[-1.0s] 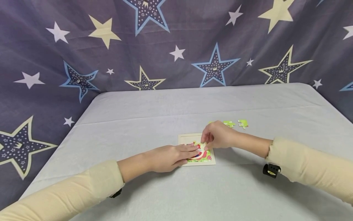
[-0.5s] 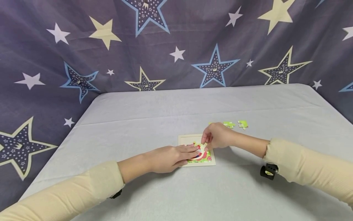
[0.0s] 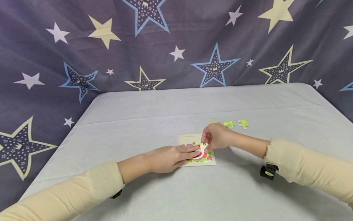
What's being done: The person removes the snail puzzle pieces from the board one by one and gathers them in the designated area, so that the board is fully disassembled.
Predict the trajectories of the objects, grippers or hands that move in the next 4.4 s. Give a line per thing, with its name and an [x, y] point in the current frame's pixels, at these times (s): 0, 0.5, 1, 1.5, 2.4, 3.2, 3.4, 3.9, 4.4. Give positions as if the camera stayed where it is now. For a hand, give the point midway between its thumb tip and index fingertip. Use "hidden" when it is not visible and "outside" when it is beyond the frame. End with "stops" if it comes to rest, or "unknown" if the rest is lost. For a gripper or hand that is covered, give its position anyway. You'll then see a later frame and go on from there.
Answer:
white, green and red puzzle piece: [204, 147] [204, 147] [205, 147] [205, 148] [205, 148] [219, 138] [228, 137] [247, 134] [247, 135]
right hand: [201, 148] [201, 148] [202, 148] [203, 146] [204, 150] [214, 135] [224, 133] [242, 131] [241, 132]

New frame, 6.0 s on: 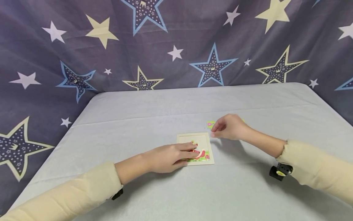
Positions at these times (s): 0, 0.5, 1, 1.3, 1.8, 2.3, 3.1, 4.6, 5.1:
red and yellow striped puzzle piece: [195, 145] [195, 145] [194, 146] [193, 145] [203, 139] [217, 127] [229, 133] stops
left hand: [190, 159] [186, 162] stops
right hand: [209, 135] [192, 144] [191, 146] [189, 144] [198, 135] [213, 124] [223, 130] [217, 128] [194, 144]

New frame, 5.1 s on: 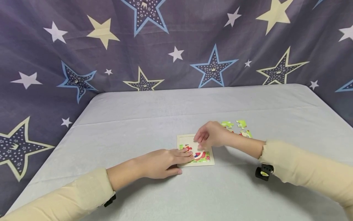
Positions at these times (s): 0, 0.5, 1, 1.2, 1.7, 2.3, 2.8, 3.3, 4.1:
green-edged puzzle piece with red patch: [185, 148] [186, 148] [187, 148] [186, 148] [186, 148] [197, 131] [214, 131] [217, 135] hidden
right hand: [194, 145] [189, 150] [188, 149] [184, 149] [183, 147] [194, 129] [210, 130] [213, 134] [204, 144]

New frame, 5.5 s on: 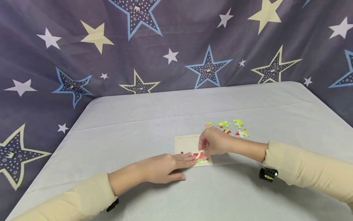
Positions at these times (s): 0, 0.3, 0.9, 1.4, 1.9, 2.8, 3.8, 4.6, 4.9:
green and red corner puzzle piece with flower: [202, 157] [202, 157] [203, 155] [217, 145] [240, 143] [248, 142] stops
right hand: [199, 154] [198, 153] [198, 151] [213, 142] [234, 139] [242, 140] [221, 139] [194, 159] [194, 159]

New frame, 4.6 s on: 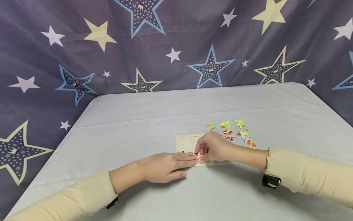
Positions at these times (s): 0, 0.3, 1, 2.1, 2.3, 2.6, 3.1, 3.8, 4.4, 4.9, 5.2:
red, white and blue puzzle piece: [196, 157] [195, 158] [192, 158] [206, 147] [214, 144] [222, 138] [233, 148] stops
left hand: [189, 167] [185, 167] [181, 166] unknown
right hand: [196, 158] [195, 159] [193, 157] [204, 145] [211, 142] [221, 138] [229, 147] [226, 144] [198, 154] [188, 160] [187, 160]

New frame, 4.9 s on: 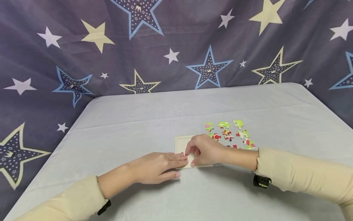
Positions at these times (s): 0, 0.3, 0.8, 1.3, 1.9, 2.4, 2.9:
left hand: [180, 167] [178, 161] [180, 154] unknown
right hand: [187, 161] [186, 161] [182, 159] [180, 158] [183, 155] [179, 155] unknown

